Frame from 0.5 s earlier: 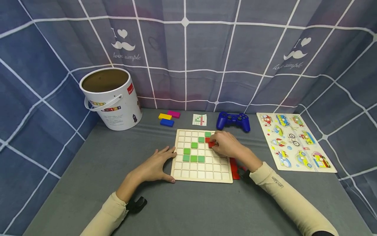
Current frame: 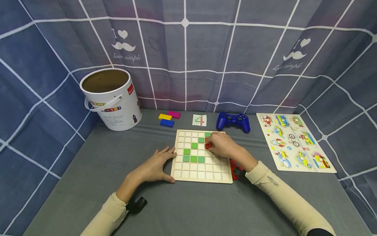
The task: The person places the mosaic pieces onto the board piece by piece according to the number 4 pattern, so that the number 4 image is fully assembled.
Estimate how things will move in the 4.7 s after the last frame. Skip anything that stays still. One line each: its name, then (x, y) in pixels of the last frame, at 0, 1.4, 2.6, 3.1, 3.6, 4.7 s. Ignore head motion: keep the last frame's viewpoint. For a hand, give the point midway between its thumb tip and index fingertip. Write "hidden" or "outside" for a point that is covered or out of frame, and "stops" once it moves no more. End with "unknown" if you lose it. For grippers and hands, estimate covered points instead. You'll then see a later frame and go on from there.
red square mosaic tile: hidden (232, 153) (211, 151) stops
right hand: (208, 149) (231, 156) (211, 155) (207, 156) (226, 156) (230, 158)

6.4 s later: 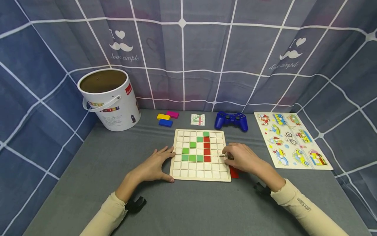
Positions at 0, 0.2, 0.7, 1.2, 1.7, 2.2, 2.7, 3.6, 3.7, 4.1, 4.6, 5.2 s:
red square mosaic tile: (233, 168) (233, 168) (234, 165) (228, 161) (209, 165) stops
red square mosaic tile: (234, 175) (234, 175) (234, 175) (234, 175) (234, 175) (234, 175) (234, 175) (226, 170) (222, 171) (209, 173) stops
right hand: (223, 160) (228, 165) (231, 168) (225, 163) (208, 168) (208, 168) (229, 169) (223, 174) (219, 174) (208, 177) (207, 176) (234, 170)

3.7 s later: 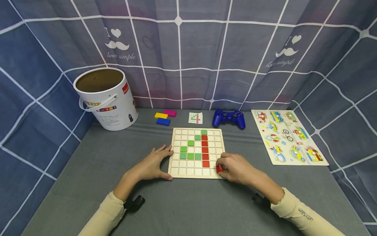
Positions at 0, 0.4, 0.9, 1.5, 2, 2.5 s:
red square mosaic tile: (220, 168) (207, 171) stops
red square mosaic tile: hidden (239, 165) (239, 165) (239, 165) (238, 165) (222, 158)
right hand: (217, 172) (206, 175) (206, 174) (231, 168) (235, 166) (219, 161)

